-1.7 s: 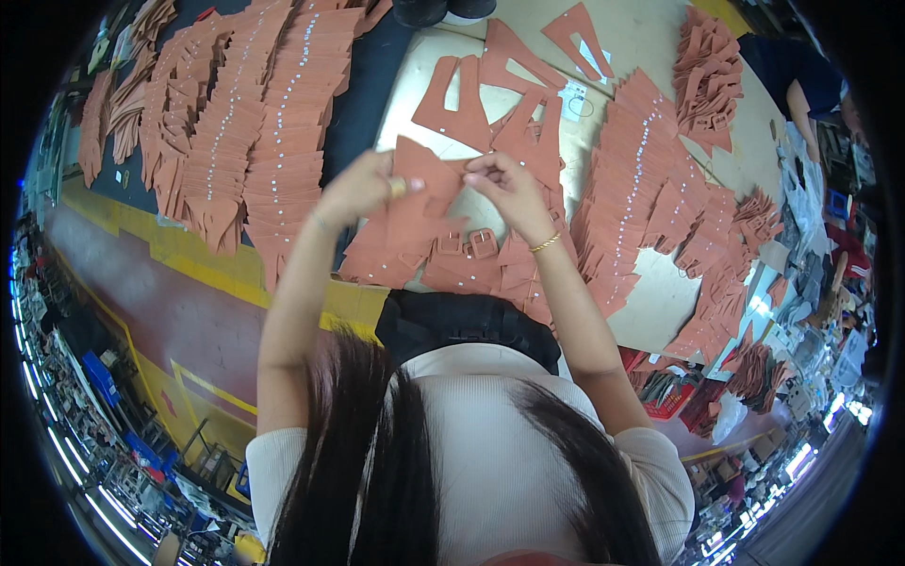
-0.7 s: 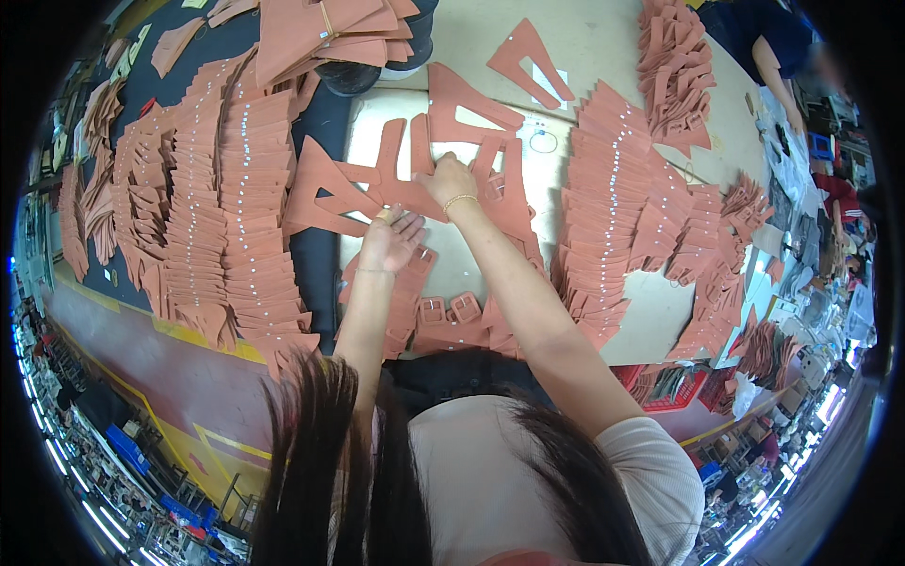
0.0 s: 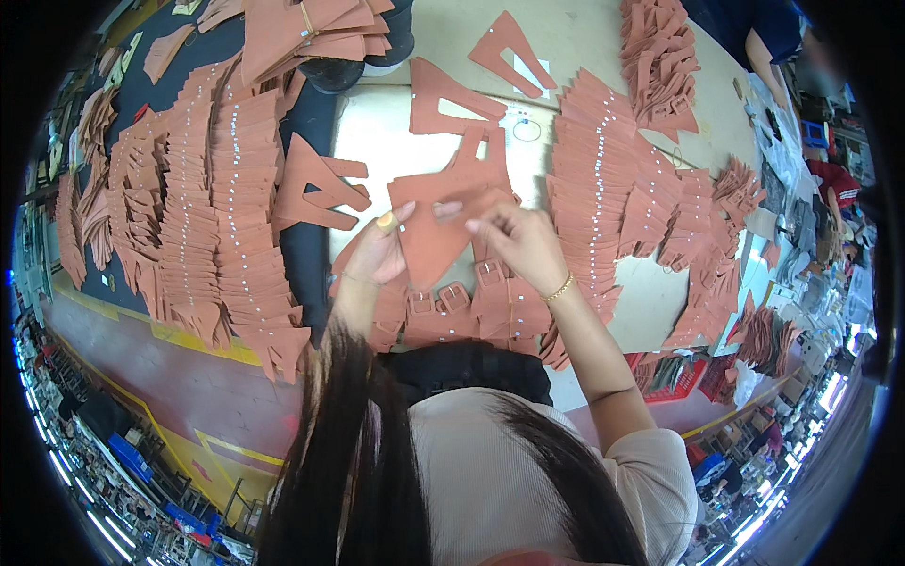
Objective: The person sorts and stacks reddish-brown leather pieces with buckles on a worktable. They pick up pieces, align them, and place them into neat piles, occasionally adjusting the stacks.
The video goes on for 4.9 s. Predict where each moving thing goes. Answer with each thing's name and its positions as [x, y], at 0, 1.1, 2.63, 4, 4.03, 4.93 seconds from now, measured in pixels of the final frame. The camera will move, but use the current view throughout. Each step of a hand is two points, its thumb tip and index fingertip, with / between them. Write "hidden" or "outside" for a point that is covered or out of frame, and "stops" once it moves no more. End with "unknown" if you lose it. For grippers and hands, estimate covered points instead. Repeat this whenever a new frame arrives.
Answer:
stack of slotted leather pieces: [431, 224] [408, 255] [436, 262] [428, 240] [430, 240] [440, 246]
slotted leather piece: [478, 158] [473, 173] [433, 159] stops
slotted leather piece: hidden hidden hidden [464, 126] [464, 121] [495, 56]
left hand: [408, 200]/[440, 193] [351, 245]/[399, 230] [393, 231]/[433, 231] [386, 214]/[436, 218] [387, 215]/[436, 220] [393, 226]/[425, 230]
right hand: [468, 231]/[479, 223] [499, 169]/[512, 159] [458, 248]/[453, 216] [499, 110]/[495, 112] [496, 106]/[493, 107] [513, 69]/[517, 63]

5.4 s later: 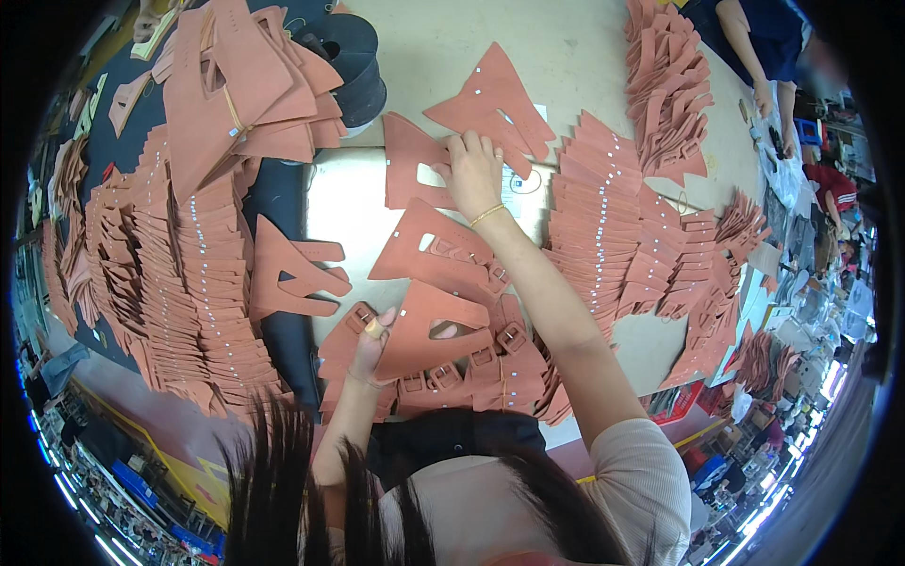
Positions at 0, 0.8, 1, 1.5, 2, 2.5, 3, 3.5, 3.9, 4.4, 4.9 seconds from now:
stack of slotted leather pieces: [428, 330] [422, 330] [421, 322] [414, 296] [414, 277] [418, 326] [418, 323] [398, 303] [398, 314] stops
slotted leather piece: hidden hidden hidden hidden [395, 348] [415, 182] [414, 185] [499, 281] [477, 283] stops
slotted leather piece: hidden hidden hidden hidden hidden hidden hidden hidden hidden [419, 185] [442, 154]
left hand: [393, 307]/[430, 301] [381, 313]/[406, 304] [385, 301]/[419, 290] [378, 272]/[410, 257] [374, 279]/[396, 272] [384, 306]/[416, 296] [382, 303]/[419, 293] [360, 285]/[395, 269] [366, 292]/[401, 279] [366, 295]/[399, 281] [367, 300]/[399, 283]
right hand: [440, 167]/[448, 146] [525, 236]/[531, 216] [474, 259]/[470, 243] [448, 278]/[448, 247] [462, 311]/[462, 292] [456, 158]/[458, 148] [459, 161]/[459, 149] [547, 230]/[543, 211] [424, 286]/[419, 265] [453, 152]/[450, 143] [470, 157]/[466, 144]

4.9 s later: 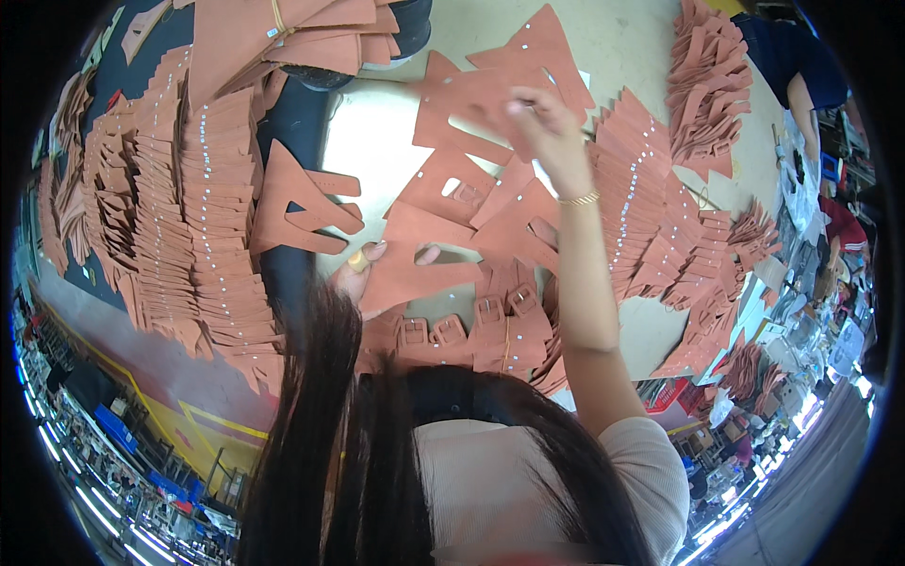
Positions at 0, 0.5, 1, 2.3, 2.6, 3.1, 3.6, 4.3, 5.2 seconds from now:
stack of slotted leather pieces: [407, 258] [402, 241] [436, 113] [453, 324] [423, 299] [452, 333] [456, 337] [455, 332] [436, 329]
slotted leather piece: [478, 102] [518, 237] [505, 236] [511, 234] [533, 228] [519, 226] [494, 258] [444, 109] hidden
left hand: [380, 240]/[415, 227] [366, 220]/[406, 209] [340, 188]/[381, 177] [443, 310]/[451, 311] [416, 308]/[426, 303] [462, 327]/[469, 344] [465, 326]/[472, 347] [451, 320]/[459, 329] [402, 285]/[440, 284]
right hand: [512, 107]/[508, 94] [553, 212]/[559, 185] [478, 114]/[479, 102] [533, 223]/[541, 212] [539, 362]/[538, 352] [542, 233]/[556, 222] [534, 256]/[533, 240] [486, 97]/[486, 82] [476, 301]/[471, 287]

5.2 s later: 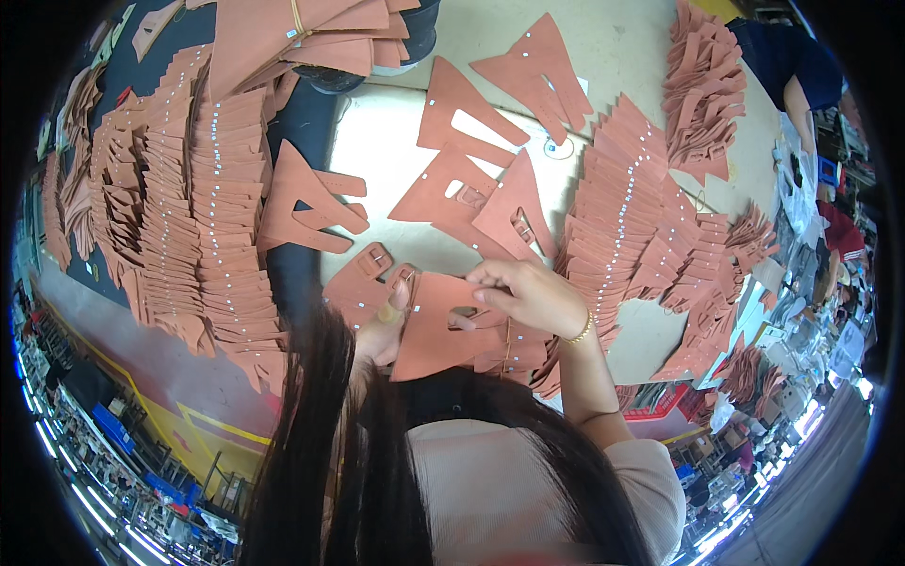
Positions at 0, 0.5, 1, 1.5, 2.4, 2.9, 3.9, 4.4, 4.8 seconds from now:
slotted leather piece: [441, 190] [435, 195] [483, 154] [451, 124] [448, 126] [443, 124] [454, 107] stops
slotted leather piece: [509, 209] [509, 209] [509, 209] [509, 209] [509, 209] [509, 209] [509, 209] [551, 182] [499, 363]
left hand: [407, 281]/[443, 282] [455, 335]/[466, 348] [449, 332]/[463, 341] [443, 329]/[463, 342] [455, 326]/[468, 341] [456, 322]/[468, 330] [440, 322]/[447, 317] [404, 287]/[433, 296] [407, 285]/[437, 274]
right hand: [478, 297]/[473, 284] [465, 187]/[465, 169] [517, 143]/[514, 159] [514, 101]/[511, 94] [496, 118]/[496, 112] [479, 112]/[491, 104] [526, 174]/[533, 162] [571, 182]/[571, 169] [524, 305]/[521, 287]

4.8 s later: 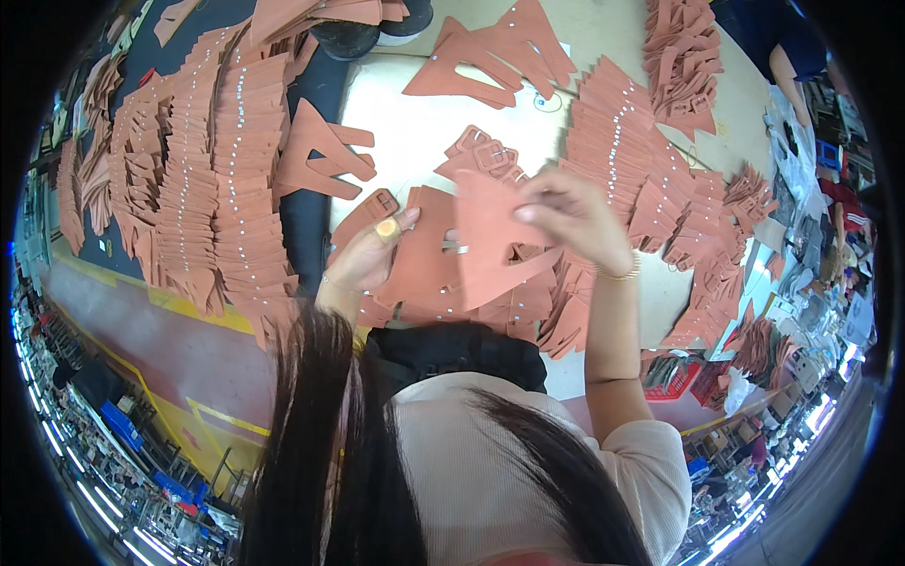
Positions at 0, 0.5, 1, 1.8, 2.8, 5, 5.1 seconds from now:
stack of slotted leather pieces: [424, 248] [421, 300] [393, 267] [444, 335] [444, 295] [424, 137] [419, 136]
slotted leather piece: [492, 238] [476, 260] [516, 236] [477, 277] [553, 288] [497, 238] [497, 238]
left hand: [410, 206]/[438, 204] [423, 219]/[442, 213] [367, 203]/[404, 204] [433, 252]/[454, 248] [407, 230]/[436, 232] [426, 192]/[418, 151] [437, 202]/[421, 154]
right hand: [519, 213]/[515, 200] [491, 239]/[500, 218] [533, 203]/[538, 201] [496, 264]/[497, 241] [569, 288]/[564, 266] [499, 179]/[536, 165] [495, 180]/[523, 170]

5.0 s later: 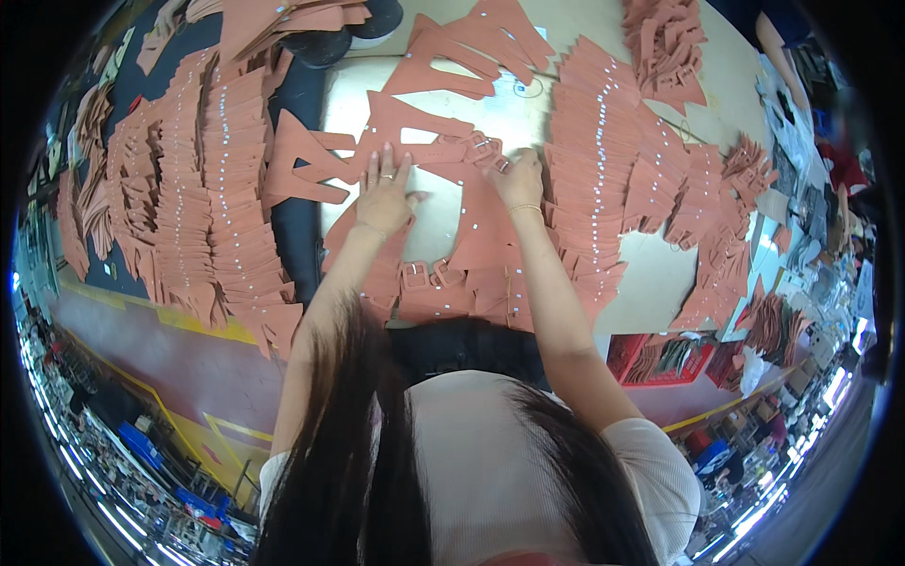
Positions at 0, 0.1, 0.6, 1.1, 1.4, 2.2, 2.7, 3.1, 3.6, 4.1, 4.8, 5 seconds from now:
stack of slotted leather pieces: [400, 134] [395, 133] [387, 128] [379, 123] stops
leather piece with two buckles: [467, 153] [468, 155] [510, 137] [447, 147] [445, 136] [454, 160] [478, 143] [508, 108] [436, 135] [426, 141] stops
leather piece with two buckles: [486, 167] [487, 166] [532, 143] [439, 184] [441, 185] [444, 194] [448, 172] [436, 140] [418, 161] [459, 121] stops
right hand: [488, 170]/[524, 152] [484, 172]/[512, 159] [520, 139]/[532, 134] [459, 119]/[459, 99] [495, 134]/[495, 127] [470, 160]/[478, 158] [501, 139]/[494, 133] [527, 117]/[522, 105] [476, 141]/[475, 133] [478, 152]/[478, 146] [451, 143]/[469, 148] [445, 146]/[466, 146]

